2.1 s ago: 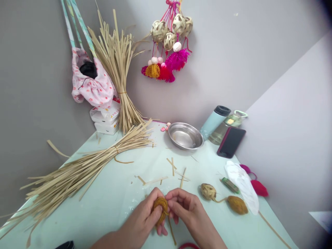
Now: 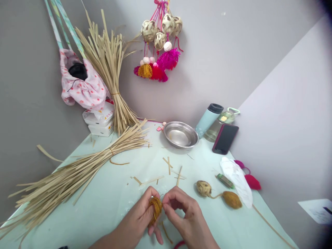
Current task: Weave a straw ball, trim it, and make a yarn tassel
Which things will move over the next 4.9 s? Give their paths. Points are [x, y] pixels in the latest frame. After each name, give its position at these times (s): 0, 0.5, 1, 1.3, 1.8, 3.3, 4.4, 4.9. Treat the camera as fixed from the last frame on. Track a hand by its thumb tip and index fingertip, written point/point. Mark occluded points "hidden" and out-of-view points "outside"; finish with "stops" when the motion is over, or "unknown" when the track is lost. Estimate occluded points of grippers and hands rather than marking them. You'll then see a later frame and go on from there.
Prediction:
mustard yarn tassel: [156, 208] [156, 208] [154, 205] [155, 205] [155, 205] [154, 222] hidden hidden
left hand: [159, 199]/[159, 208] [161, 200]/[162, 211] [156, 199]/[161, 204] [157, 201]/[160, 209] [156, 200]/[159, 209] [163, 208]/[164, 236] [164, 205]/[166, 220] [149, 187]/[151, 200]
right hand: [164, 203]/[164, 211] [166, 195]/[167, 203] [148, 239]/[156, 185] [161, 215]/[152, 202] [165, 203]/[165, 215] [173, 196]/[172, 207] [169, 192]/[170, 205] [173, 190]/[175, 204]

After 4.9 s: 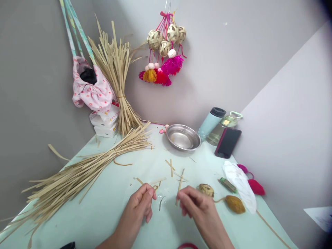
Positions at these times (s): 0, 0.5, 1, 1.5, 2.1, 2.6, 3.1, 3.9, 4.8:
mustard yarn tassel: hidden [155, 208] [160, 203] [160, 208] [155, 208] [153, 206] [159, 216] [156, 212] [157, 202]
left hand: [153, 188]/[154, 201] [162, 201]/[161, 217] [164, 202]/[161, 217] [163, 209]/[163, 222] [164, 202]/[163, 217] [163, 199]/[159, 210] [162, 200]/[166, 201] [163, 203]/[164, 209] [158, 190]/[159, 198]
right hand: [177, 191]/[178, 205] [160, 202]/[163, 205] [169, 196]/[168, 201] [167, 198]/[165, 208] [166, 198]/[165, 201] [162, 210]/[165, 213] [171, 210]/[164, 207] [159, 210]/[160, 217] [163, 199]/[163, 214]

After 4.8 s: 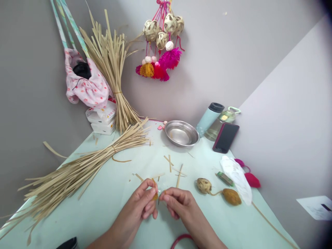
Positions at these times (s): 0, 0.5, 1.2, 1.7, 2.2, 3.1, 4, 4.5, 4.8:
mustard yarn tassel: [155, 196] [153, 203] [162, 230] [163, 219] [163, 201] [165, 187] [166, 183] [167, 189] [165, 187]
left hand: [156, 185]/[157, 193] [156, 186]/[156, 192] [162, 192]/[160, 201] [167, 207]/[167, 218] [157, 185]/[156, 194] [157, 187]/[161, 196] [160, 208]/[170, 211] [162, 198]/[165, 191] [164, 205]/[161, 197]
right hand: [162, 193]/[161, 208] [163, 198]/[164, 208] [174, 187]/[176, 207] [163, 198]/[171, 217] [169, 194]/[174, 190] [167, 198]/[170, 209] [165, 200]/[165, 207] [168, 200]/[162, 201] [164, 202]/[161, 210]

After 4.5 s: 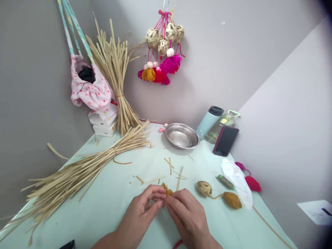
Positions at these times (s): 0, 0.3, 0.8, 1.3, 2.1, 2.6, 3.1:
mustard yarn tassel: [168, 192] [165, 190] [162, 188] [155, 217] hidden hidden [158, 200]
left hand: [163, 200]/[165, 194] [165, 207]/[162, 199] [149, 184]/[149, 178] [155, 197]/[151, 194] [159, 211]/[164, 213] [161, 215]/[162, 223] [151, 191]/[148, 191]
right hand: [169, 203]/[163, 203] [165, 205]/[162, 212] [165, 201]/[163, 208] [168, 204]/[165, 211] [165, 203]/[166, 208] unknown

